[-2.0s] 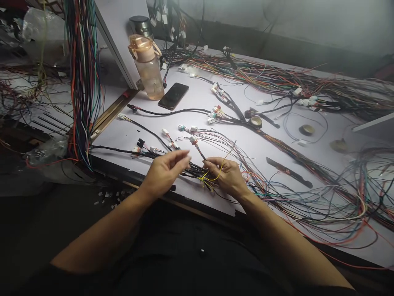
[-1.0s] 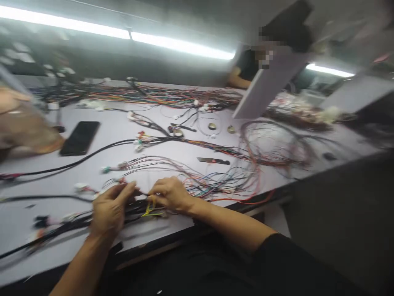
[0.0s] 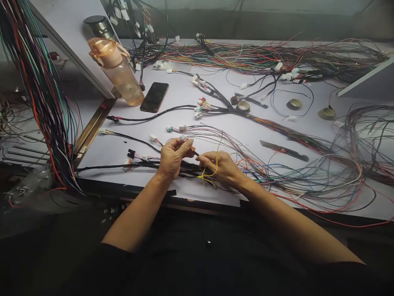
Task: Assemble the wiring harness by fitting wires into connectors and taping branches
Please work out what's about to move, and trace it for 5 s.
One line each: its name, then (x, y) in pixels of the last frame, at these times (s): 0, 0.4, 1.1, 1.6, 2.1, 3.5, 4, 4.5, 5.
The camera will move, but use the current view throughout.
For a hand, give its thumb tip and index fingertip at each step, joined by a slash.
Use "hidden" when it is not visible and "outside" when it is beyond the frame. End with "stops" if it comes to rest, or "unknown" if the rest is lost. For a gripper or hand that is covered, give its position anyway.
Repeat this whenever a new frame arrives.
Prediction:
black-taped wiring harness with loose coloured wires: (202, 170) (205, 172) (206, 175) (203, 178) (201, 179) (199, 176) (205, 176) (200, 172) (197, 157)
left hand: (193, 141)/(190, 144) (193, 140)/(189, 143) (195, 188)/(202, 183) (193, 192)/(200, 188) (193, 195)/(199, 190) (194, 173)/(196, 175) (195, 171)/(197, 174) (192, 167)/(195, 171) (185, 152)/(189, 157)
right hand: (198, 157)/(201, 169) (208, 165)/(205, 164) (214, 181)/(209, 179) (213, 191)/(209, 189) (203, 182)/(201, 181) (197, 174)/(204, 177) (231, 180)/(238, 188) (208, 177)/(227, 185) (228, 140)/(226, 155)

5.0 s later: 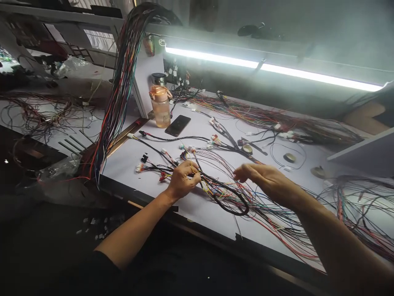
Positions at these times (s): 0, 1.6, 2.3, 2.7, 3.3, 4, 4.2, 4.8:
black-taped wiring harness with loose coloured wires: (206, 179) (208, 186) (208, 192) (199, 194) (202, 192) (212, 199) (213, 198) (208, 197)
left hand: (198, 173)/(200, 177) (203, 175)/(201, 181) (202, 193)/(204, 182) (193, 214)/(196, 203) (181, 221)/(191, 204) (166, 186)/(168, 196) (164, 187)/(164, 197) (181, 197)/(180, 191)
right hand: (236, 170)/(231, 182) (249, 222)/(251, 237) (268, 136)/(256, 148) unknown

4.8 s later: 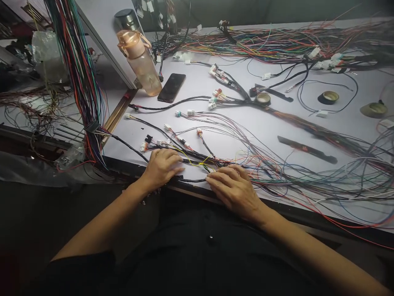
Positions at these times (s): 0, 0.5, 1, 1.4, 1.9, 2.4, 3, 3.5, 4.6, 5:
black-taped wiring harness with loose coloured wires: (211, 164) (211, 164) (210, 162) (207, 163) (207, 165) (208, 165) (206, 167) (209, 167) (203, 154) (201, 152)
left hand: (181, 167)/(180, 161) (171, 165)/(172, 165) (171, 164)/(173, 164) (191, 163)/(197, 156) (195, 166)/(201, 160) (201, 178)/(206, 171) (203, 170)/(206, 170) (204, 154)/(202, 158) (194, 165)/(199, 156) (188, 158)/(192, 153)
right hand: (214, 186)/(206, 181) (216, 185)/(209, 180) (206, 186)/(198, 179) (203, 156)/(207, 154) (208, 164)/(207, 161) (211, 164)/(206, 158) (213, 171)/(203, 164) (212, 188)/(208, 162) (208, 156)/(207, 148) (211, 152)/(210, 151)

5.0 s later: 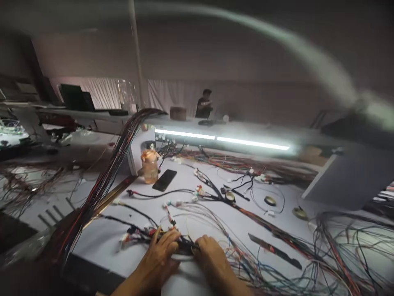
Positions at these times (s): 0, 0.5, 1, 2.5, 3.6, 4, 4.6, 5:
black-taped wiring harness with loose coloured wires: (188, 246) (185, 242) (187, 249) (205, 258) (200, 265) (199, 266) (200, 268) (199, 272)
right hand: (198, 247)/(197, 246) (190, 256)/(187, 245) (193, 247)/(191, 244) (199, 232)/(201, 237) (196, 243)/(195, 248) (195, 246)/(193, 252) stops

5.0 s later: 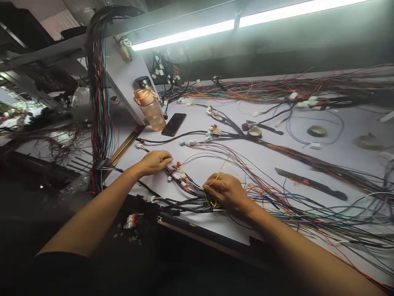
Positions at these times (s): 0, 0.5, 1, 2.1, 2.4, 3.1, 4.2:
black-taped wiring harness with loose coloured wires: (211, 202) (210, 203) (210, 202) (205, 206) (205, 204) (205, 207) (199, 198)
left hand: (175, 159)/(173, 160) (161, 182)/(156, 185) (172, 184)/(169, 185) (183, 142)/(184, 142) (181, 138)/(179, 135) (168, 151)/(166, 150) (178, 159)/(185, 159)
right hand: (205, 186)/(204, 189) (206, 189)/(202, 192) (204, 191)/(201, 194) (202, 207)/(198, 204) (204, 208)/(197, 205) (203, 205)/(198, 205) (202, 161)/(205, 161)

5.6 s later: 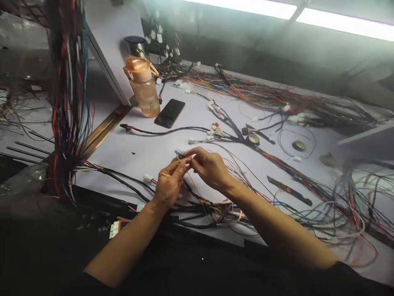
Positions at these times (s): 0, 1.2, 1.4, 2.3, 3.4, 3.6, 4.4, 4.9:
black-taped wiring harness with loose coloured wires: (215, 211) (215, 217) (214, 216) (212, 208) (210, 206) stops
teal and white connector with thin wires: (180, 154) (191, 167) (187, 164) (179, 160) stops
left hand: (187, 164)/(192, 162) (195, 175)/(199, 171) (193, 174)/(197, 168) (184, 161)/(182, 156) (189, 160)/(182, 156) stops
right hand: (192, 160)/(188, 156) (198, 189)/(194, 182) (195, 179)/(192, 182) (210, 162)/(193, 167) (217, 139)/(218, 137) (218, 138)/(219, 137) (222, 135)/(220, 136) (221, 135)/(220, 136)

